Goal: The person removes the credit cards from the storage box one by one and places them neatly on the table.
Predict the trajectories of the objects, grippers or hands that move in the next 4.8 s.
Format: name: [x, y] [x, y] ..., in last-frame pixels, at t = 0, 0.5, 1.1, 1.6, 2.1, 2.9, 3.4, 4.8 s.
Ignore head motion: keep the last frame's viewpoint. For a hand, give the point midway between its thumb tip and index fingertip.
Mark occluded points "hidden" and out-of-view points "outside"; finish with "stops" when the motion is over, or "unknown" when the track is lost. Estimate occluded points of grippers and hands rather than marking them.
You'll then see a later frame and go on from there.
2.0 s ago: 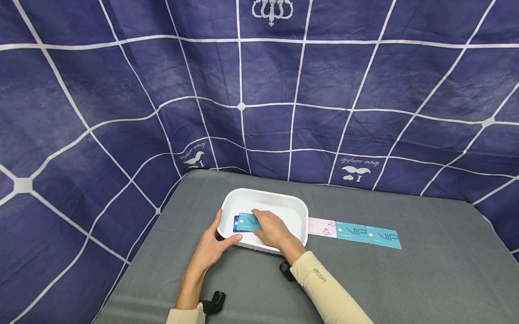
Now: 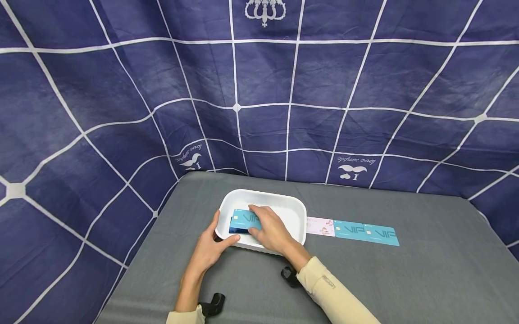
teal VIP card: [247, 220] [256, 224] [287, 233] [319, 226] [336, 234] [322, 246] stops
right hand: [245, 219] [254, 226] [285, 235] [321, 228] [338, 236] [323, 245] [322, 245] [319, 243]

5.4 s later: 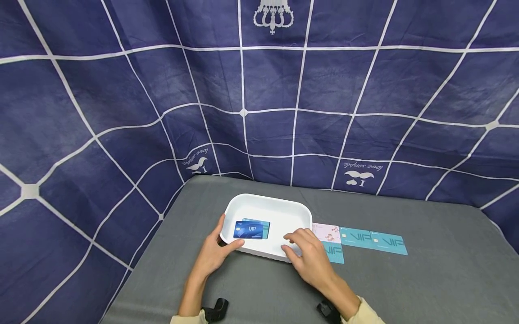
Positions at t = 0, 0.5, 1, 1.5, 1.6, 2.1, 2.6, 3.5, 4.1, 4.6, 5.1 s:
dark blue VIP card: [248, 229] [248, 230] [248, 229] [249, 228] [249, 229] [249, 227] [246, 221] [257, 225] [338, 239] [358, 253] [361, 254]
right hand: [280, 246] [246, 228] [246, 228] [248, 227] [248, 227] [248, 226] [245, 222] [262, 227] [342, 241] [363, 251] [366, 255]

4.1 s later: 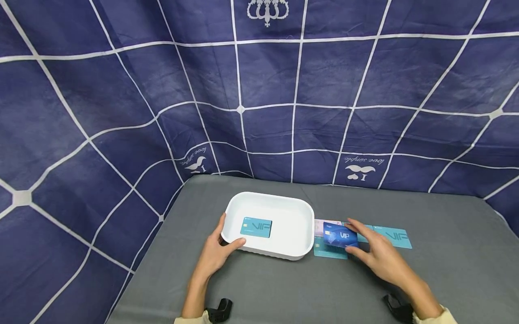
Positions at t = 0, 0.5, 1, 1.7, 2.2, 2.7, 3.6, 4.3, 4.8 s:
dark blue VIP card: [341, 236] [361, 249] [364, 250] [364, 251] [364, 251] [363, 251] hidden [363, 252] [363, 252]
right hand: [345, 237] [367, 247] [370, 251] [368, 252] [367, 254] [367, 254] [333, 243] [252, 225] [250, 228]

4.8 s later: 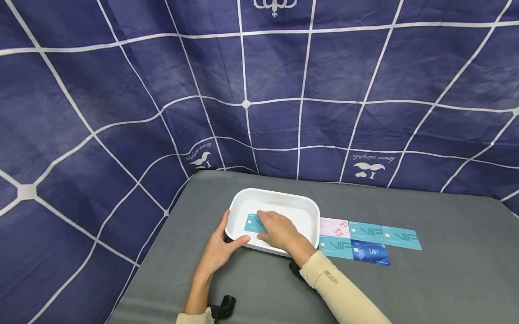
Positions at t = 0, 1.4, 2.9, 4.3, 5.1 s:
teal VIP card: [259, 223] [258, 223] [276, 226] [281, 230] [280, 229]
right hand: [254, 226] [255, 225] [272, 230] [279, 227] [275, 232]

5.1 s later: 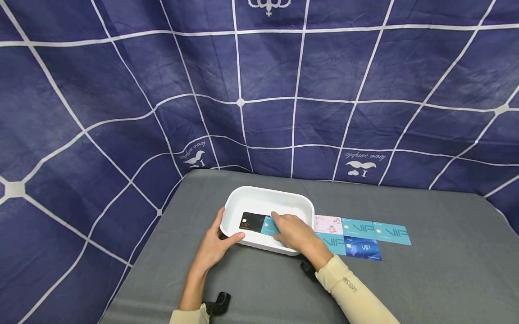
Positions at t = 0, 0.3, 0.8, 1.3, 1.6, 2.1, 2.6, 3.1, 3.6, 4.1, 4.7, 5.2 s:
teal VIP card: [275, 227] [276, 227] [273, 222] [273, 221] [277, 220] [310, 228] [367, 248] [399, 256] stops
right hand: [270, 230] [270, 227] [268, 220] [269, 221] [272, 221] [304, 229] [362, 251] [396, 257] stops

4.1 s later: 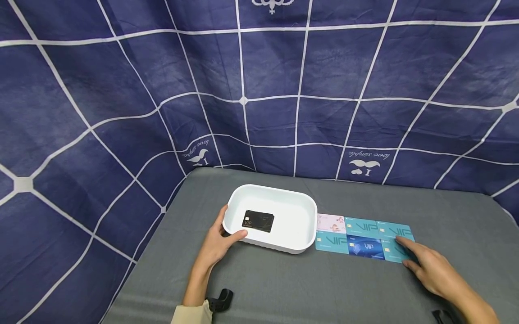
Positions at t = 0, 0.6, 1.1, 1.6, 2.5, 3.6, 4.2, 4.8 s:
right hand: [402, 254] [401, 254] [401, 256] [401, 254] [288, 226] [252, 219] stops

